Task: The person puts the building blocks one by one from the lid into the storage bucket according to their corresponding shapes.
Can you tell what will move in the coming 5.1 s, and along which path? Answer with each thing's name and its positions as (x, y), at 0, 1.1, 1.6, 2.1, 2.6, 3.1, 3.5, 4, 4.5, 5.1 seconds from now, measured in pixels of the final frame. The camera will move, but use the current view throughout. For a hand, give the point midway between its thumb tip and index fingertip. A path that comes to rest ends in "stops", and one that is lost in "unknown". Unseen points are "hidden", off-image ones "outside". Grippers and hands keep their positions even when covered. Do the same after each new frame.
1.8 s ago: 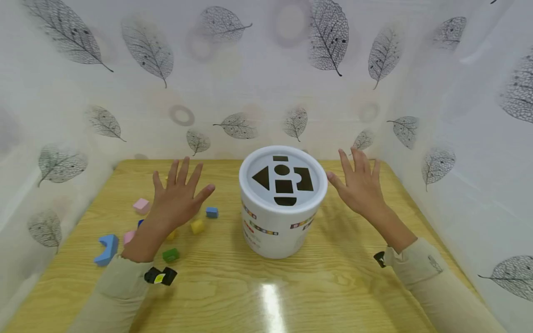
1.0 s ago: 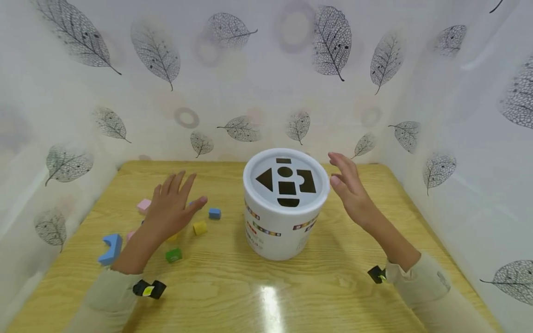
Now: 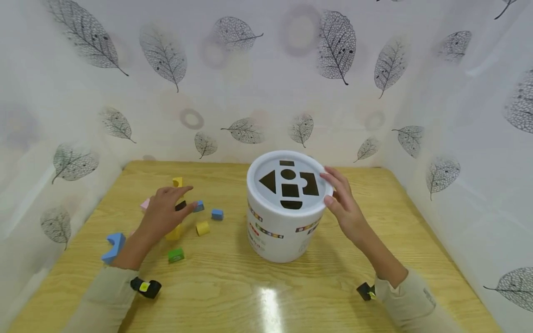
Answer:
light blue rectangular block: (199, 205) (198, 206) (196, 201) (205, 188) (220, 166) (250, 151) (273, 150) (284, 156) (286, 158) hidden
left hand: (193, 196) (197, 205) (194, 200) (202, 188) (218, 164) (249, 150) (272, 149) (283, 154) stops

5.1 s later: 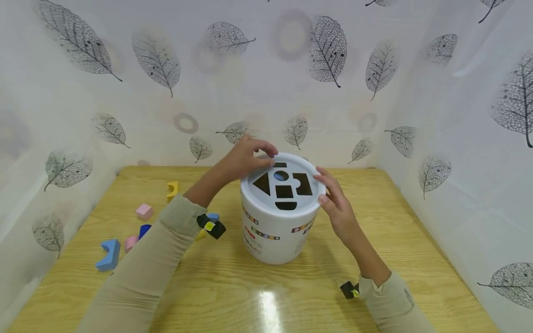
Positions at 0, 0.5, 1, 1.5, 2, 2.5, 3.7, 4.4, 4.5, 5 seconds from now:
light blue rectangular block: (213, 217) (213, 217) (213, 217) (213, 217) (213, 217) (213, 219) (213, 185) (238, 158) (247, 157) (278, 158)
left hand: (275, 160) (249, 160) (226, 184) (214, 203) (210, 214) (209, 217) (212, 183) (236, 156) (244, 155) (275, 156)

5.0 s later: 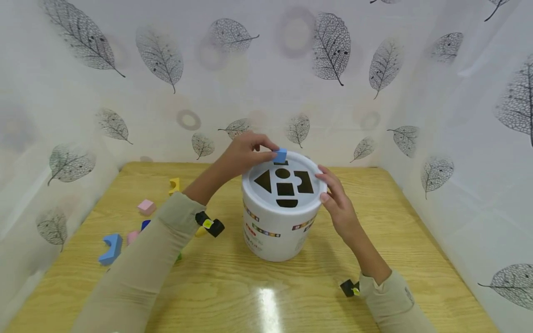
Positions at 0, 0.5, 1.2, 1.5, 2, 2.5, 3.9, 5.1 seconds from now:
left hand: (277, 154) (283, 157) (279, 157) (277, 157) (275, 157) (251, 160) (201, 220) (204, 230)

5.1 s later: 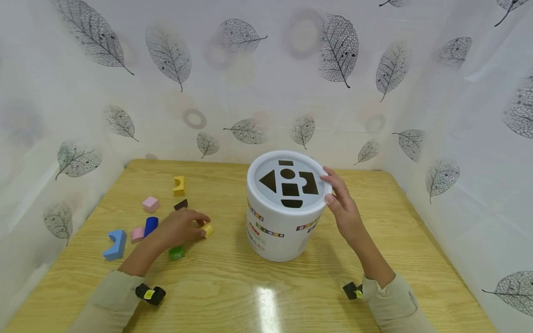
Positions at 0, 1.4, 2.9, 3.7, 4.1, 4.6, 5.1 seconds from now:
yellow semicircle block: (207, 229) (213, 229) (222, 179) (285, 191) (292, 196) (296, 199) hidden
left hand: (208, 228) (214, 228) (223, 180) (285, 193) (293, 197) stops

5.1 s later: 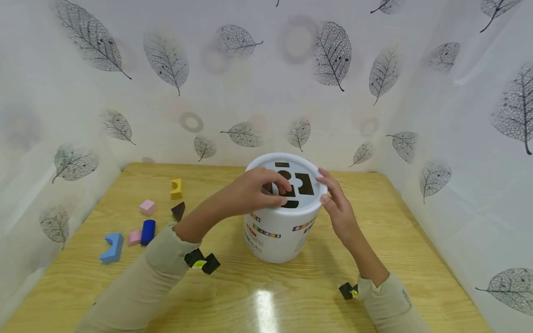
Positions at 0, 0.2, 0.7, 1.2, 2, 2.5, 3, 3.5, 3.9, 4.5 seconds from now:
yellow arch block: (176, 189) (176, 189) (176, 189) (176, 189) (176, 189) (176, 189) (175, 188) (177, 181) (181, 176) (199, 171)
left hand: (287, 198) (283, 194) (250, 181) (209, 176) (182, 179) (176, 185) (178, 187) (179, 180) (183, 174) (202, 169)

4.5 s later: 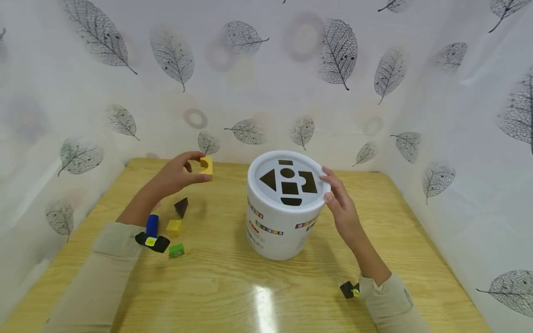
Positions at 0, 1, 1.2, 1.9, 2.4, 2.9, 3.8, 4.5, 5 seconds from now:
yellow arch block: (207, 166) (266, 159) (283, 165) (307, 175) (309, 175) (312, 173) (309, 177) hidden hidden
left hand: (206, 165) (268, 160) (284, 166) (307, 173) (311, 173) (313, 172) (308, 177) (299, 170) (261, 163)

